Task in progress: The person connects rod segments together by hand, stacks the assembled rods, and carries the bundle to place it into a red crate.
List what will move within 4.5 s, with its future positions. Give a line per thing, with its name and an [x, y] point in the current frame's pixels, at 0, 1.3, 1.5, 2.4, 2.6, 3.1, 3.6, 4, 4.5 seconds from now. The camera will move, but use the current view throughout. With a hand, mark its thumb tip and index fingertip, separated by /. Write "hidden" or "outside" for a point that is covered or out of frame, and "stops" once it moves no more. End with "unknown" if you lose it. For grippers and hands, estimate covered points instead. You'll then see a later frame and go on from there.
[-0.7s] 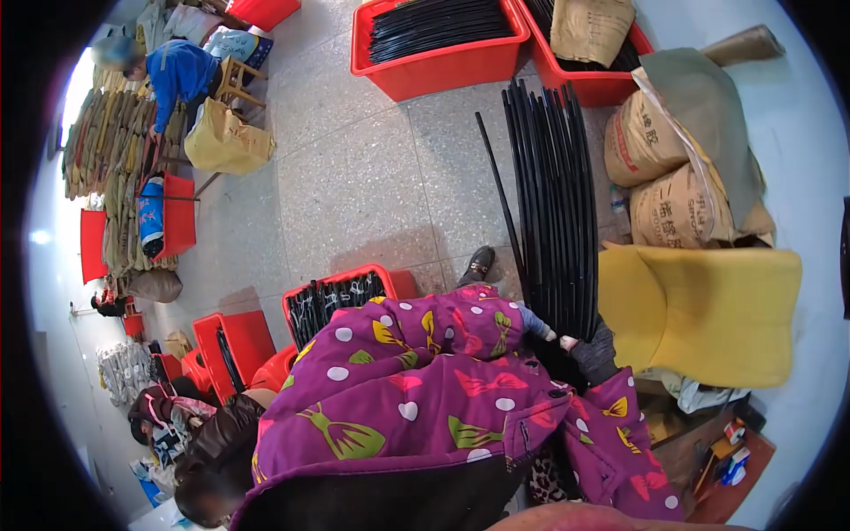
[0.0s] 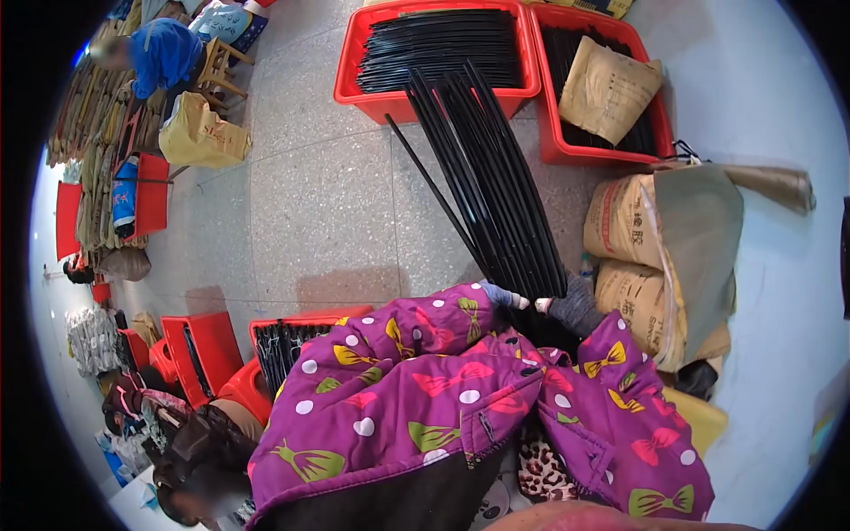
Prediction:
bundle of long black rods: [494, 199] [470, 91] [469, 77] [490, 102] hidden hidden hidden hidden hidden
left hand: [525, 315]/[528, 305] [523, 114]/[525, 119] [517, 96]/[516, 98] [531, 108]/[526, 119] [534, 120]/[535, 128] [524, 164]/[523, 166] [469, 190]/[468, 190] [388, 228]/[387, 226] [329, 239]/[332, 236]
right hand: [540, 303]/[545, 270] [533, 108]/[519, 98] [521, 80]/[506, 75] [543, 90]/[537, 78] [533, 89]/[535, 75] [539, 117]/[536, 106] [528, 113]/[531, 114] unknown

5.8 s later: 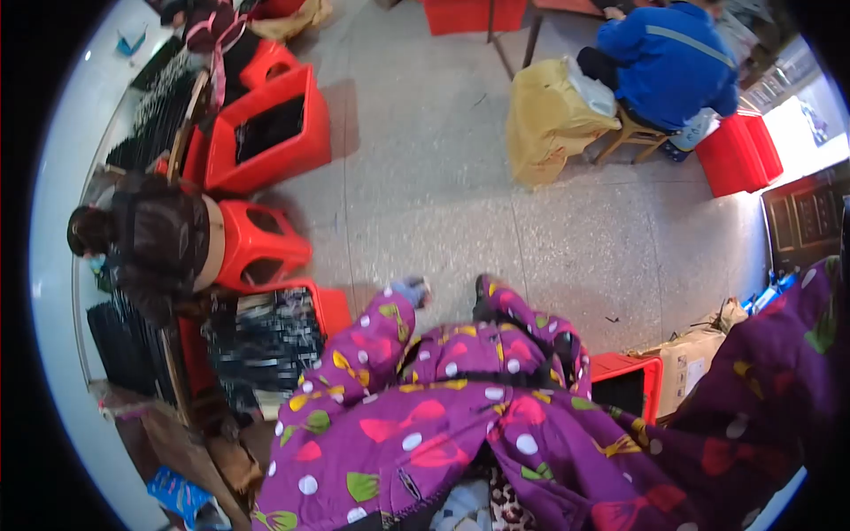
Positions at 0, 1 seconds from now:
left hand: [426, 286]/[428, 280] [392, 127]/[393, 130]
right hand: [668, 367]/[633, 329] outside

